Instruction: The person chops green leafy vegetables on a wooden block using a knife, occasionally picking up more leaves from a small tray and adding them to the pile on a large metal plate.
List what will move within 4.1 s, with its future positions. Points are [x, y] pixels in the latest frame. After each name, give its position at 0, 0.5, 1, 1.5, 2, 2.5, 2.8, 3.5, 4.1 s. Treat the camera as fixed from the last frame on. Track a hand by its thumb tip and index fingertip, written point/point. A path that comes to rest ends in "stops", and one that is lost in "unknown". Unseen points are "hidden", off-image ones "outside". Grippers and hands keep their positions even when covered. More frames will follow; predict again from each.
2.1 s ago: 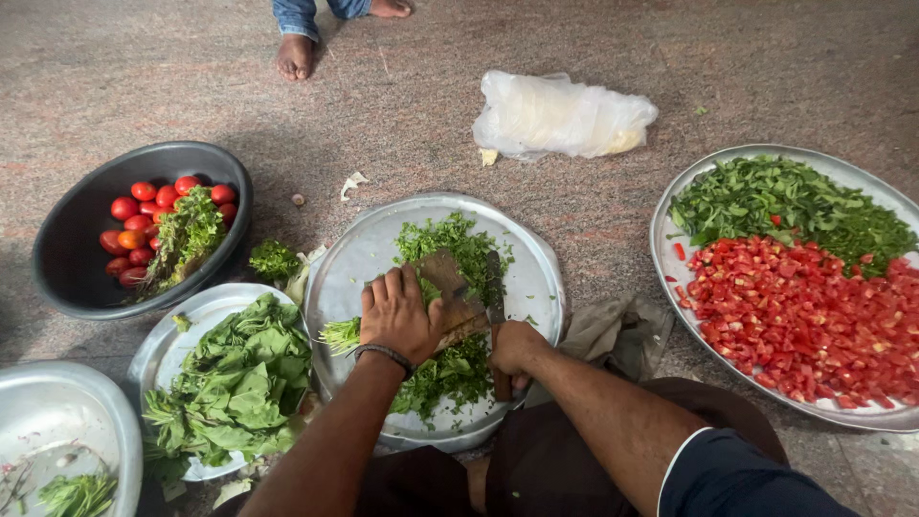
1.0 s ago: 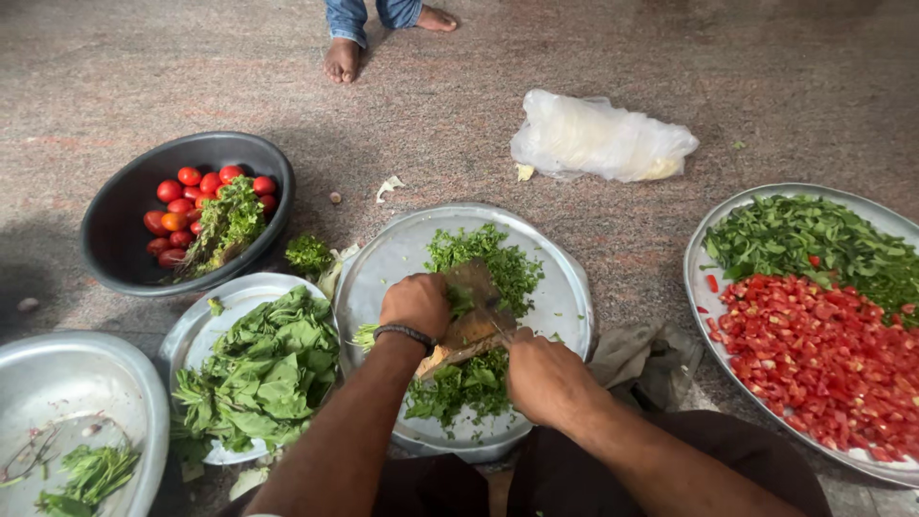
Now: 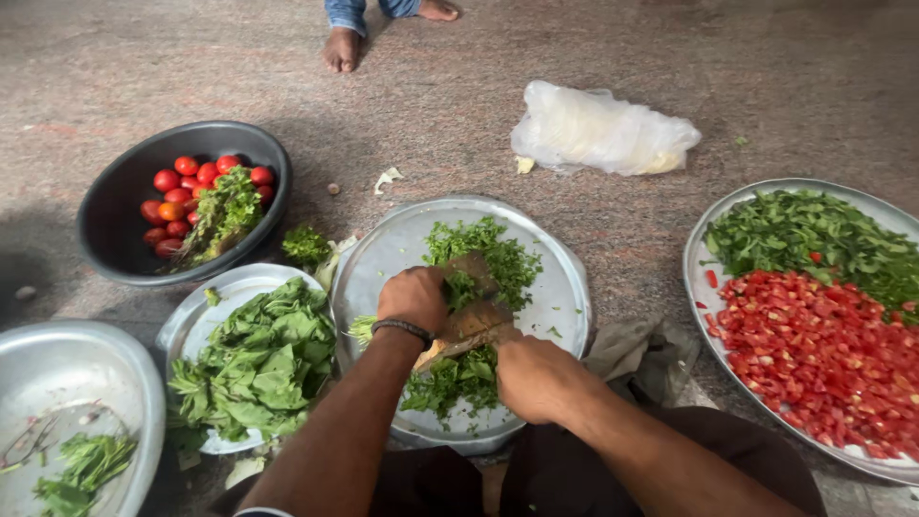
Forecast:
knife with wooden handle: [497, 319] [493, 309] [491, 308] [492, 306] [493, 297] [495, 311] [492, 315] [489, 328] [492, 319]
left hand: [431, 293]/[437, 286] [434, 292]/[433, 292] [440, 291]/[439, 291] [437, 286]/[435, 290] [456, 314]/[441, 279] [438, 299]/[427, 300] [431, 301]/[429, 299] [424, 308]/[419, 303] [420, 305]/[421, 309]
right hand: [513, 381]/[516, 368] [499, 368]/[506, 349] [506, 374]/[510, 346] [500, 379]/[505, 354] [489, 354]/[498, 353] [507, 376]/[508, 348] [511, 376]/[510, 351] [502, 385]/[502, 364] [506, 373]/[504, 348]

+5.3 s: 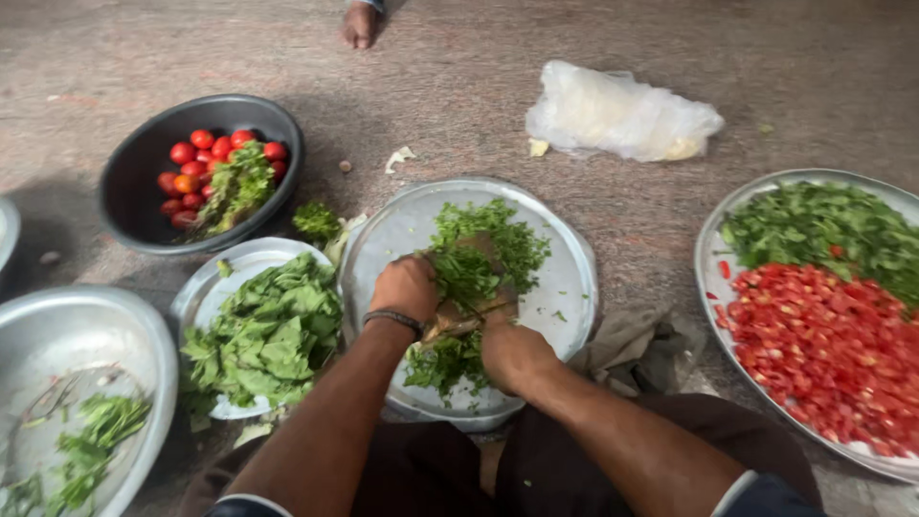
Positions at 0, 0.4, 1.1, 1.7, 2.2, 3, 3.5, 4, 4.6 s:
knife with wooden handle: [495, 300] [496, 298] [490, 296] [503, 289] [488, 306] [492, 309] [483, 314] stops
bunch of leafy greens: [429, 283] [430, 284] [426, 292] [431, 288] [430, 299] [429, 302] stops
left hand: [424, 282]/[429, 279] [427, 300]/[430, 269] [431, 287]/[431, 284] [433, 306]/[441, 283] [435, 287]/[430, 285] [433, 289]/[433, 287] [434, 289]/[430, 293] [423, 296]/[424, 290] [419, 295]/[424, 292]

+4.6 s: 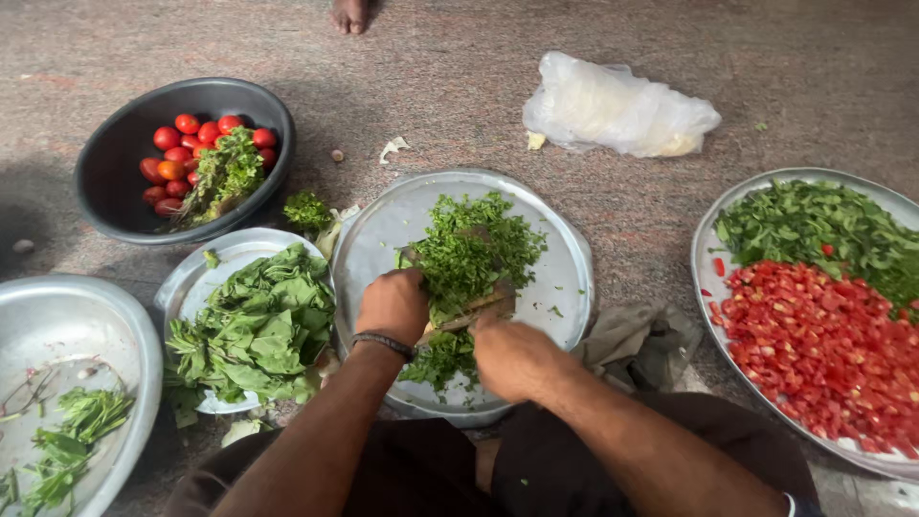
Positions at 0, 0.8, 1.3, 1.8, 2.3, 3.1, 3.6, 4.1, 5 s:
knife with wooden handle: [477, 307] [477, 313] [466, 314] [462, 306] [472, 282] [550, 232] [537, 254] [504, 281] [507, 285]
bunch of leafy greens: [419, 297] [412, 292] [416, 293] [415, 287] [221, 266] hidden hidden hidden hidden
left hand: [415, 290]/[420, 287] [420, 290]/[415, 280] [423, 297]/[414, 283] [423, 284]/[402, 272] [233, 260]/[242, 257] [500, 288]/[512, 236] [477, 258]/[468, 233] [460, 274]/[458, 257] [442, 272]/[438, 258]
right hand: [499, 367]/[499, 332] [498, 374]/[502, 338] [490, 354]/[493, 332] [474, 334]/[489, 320] [482, 321]/[503, 325] [550, 267]/[557, 277] [536, 280]/[546, 288] [511, 330]/[514, 313] [517, 348]/[523, 329]

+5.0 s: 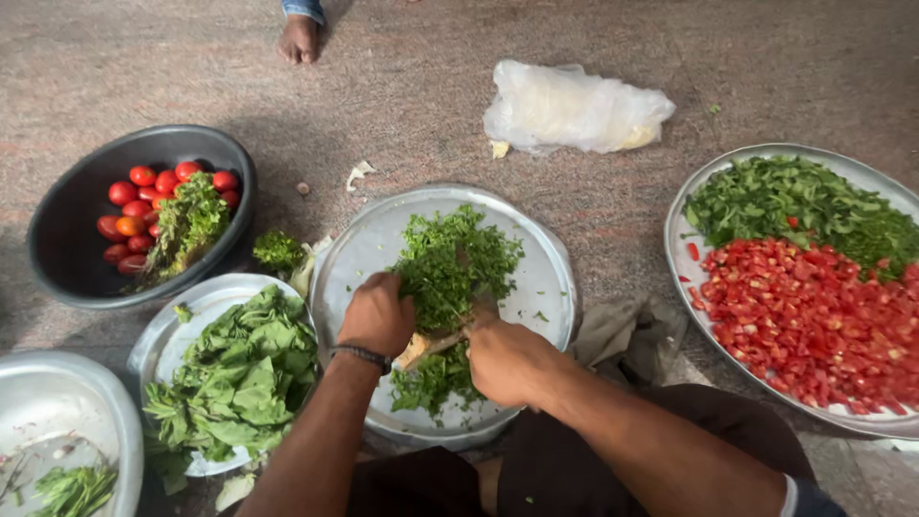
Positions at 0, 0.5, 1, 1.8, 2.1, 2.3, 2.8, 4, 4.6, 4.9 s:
knife with wooden handle: [472, 303] [463, 324] [448, 334] [473, 300] [481, 276] [489, 294] [461, 317] [531, 305] [527, 316] [524, 324]
bunch of broad green leaves: [230, 399] [230, 399] [230, 399] [230, 399] [230, 399] [221, 402] [218, 399] [303, 281] [381, 272] [373, 283]
pile of chopped greens: [451, 264] [448, 269] [449, 271] [436, 257] [435, 253] [450, 244] stops
left hand: [405, 298]/[400, 285] [394, 305]/[397, 300] [392, 307]/[393, 309] [142, 367]/[142, 347] [170, 457]/[200, 382] [171, 426]/[172, 375] [163, 430]/[157, 408] [365, 307]/[364, 309] [400, 320]/[412, 311] [402, 305]/[409, 318]
right hand: [490, 366]/[494, 345] [469, 390]/[475, 383] [461, 367]/[463, 339] [504, 318]/[515, 310] [505, 296]/[520, 295] [502, 309]/[514, 302] [488, 334]/[501, 336] [537, 320]/[543, 310] [429, 308]/[429, 296] [423, 372]/[428, 365]

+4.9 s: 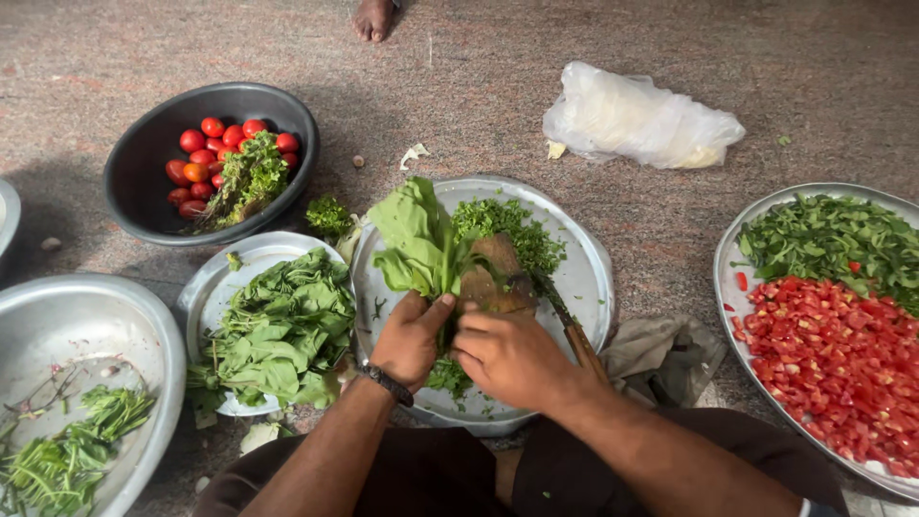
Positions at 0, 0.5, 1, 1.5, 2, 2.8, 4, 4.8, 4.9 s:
knife with wooden handle: [569, 325] hidden hidden hidden hidden [567, 330] [520, 304] [520, 305] [515, 295]
bunch of broad green leaves: [427, 261] [486, 339] [503, 321] [529, 316] [530, 319] [414, 299] [435, 290] stops
left hand: [446, 288]/[451, 303] [473, 354]/[460, 338] [493, 349]/[478, 340] [514, 344]/[500, 336] [504, 342]/[502, 296] [450, 286]/[446, 272] [458, 277]/[458, 271] [458, 280]/[456, 276] [464, 283]/[459, 279]
right hand: [461, 355]/[467, 350] [512, 338]/[482, 310] [518, 307]/[500, 276] [546, 248]/[551, 265] [563, 235]/[553, 265] [564, 335]/[574, 328] [536, 367]/[539, 333] [525, 371]/[530, 334] [526, 366]/[528, 332]

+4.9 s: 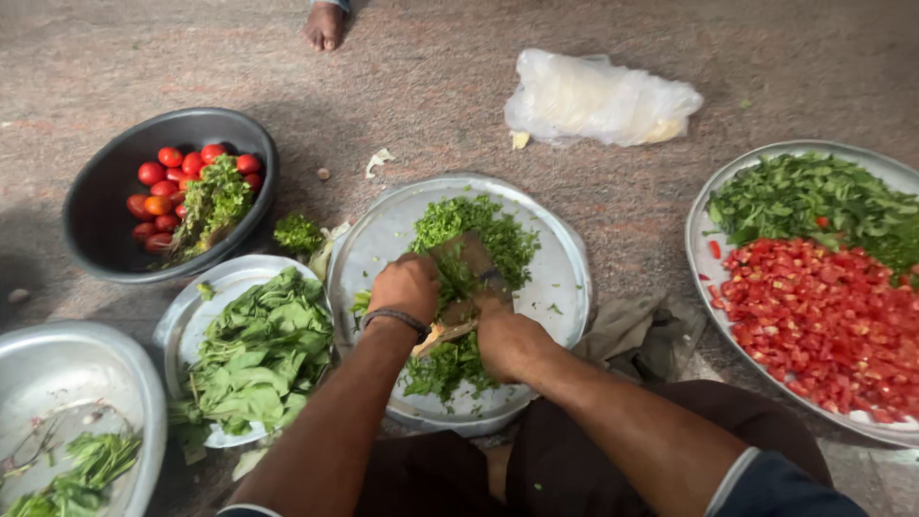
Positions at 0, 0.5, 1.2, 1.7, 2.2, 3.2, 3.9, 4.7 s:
left hand: [439, 279]/[434, 276] [431, 273]/[434, 274] [424, 283]/[424, 279] [412, 286]/[416, 277] [409, 288]/[417, 279] [411, 289]/[416, 283] [409, 288]/[412, 285] [407, 300]/[417, 284]
right hand: [509, 355]/[508, 321] [500, 355]/[501, 335] [489, 349]/[490, 323] [486, 352]/[486, 323] [486, 357]/[487, 322] [481, 367]/[482, 339] [490, 360]/[492, 323] [489, 343]/[488, 317]

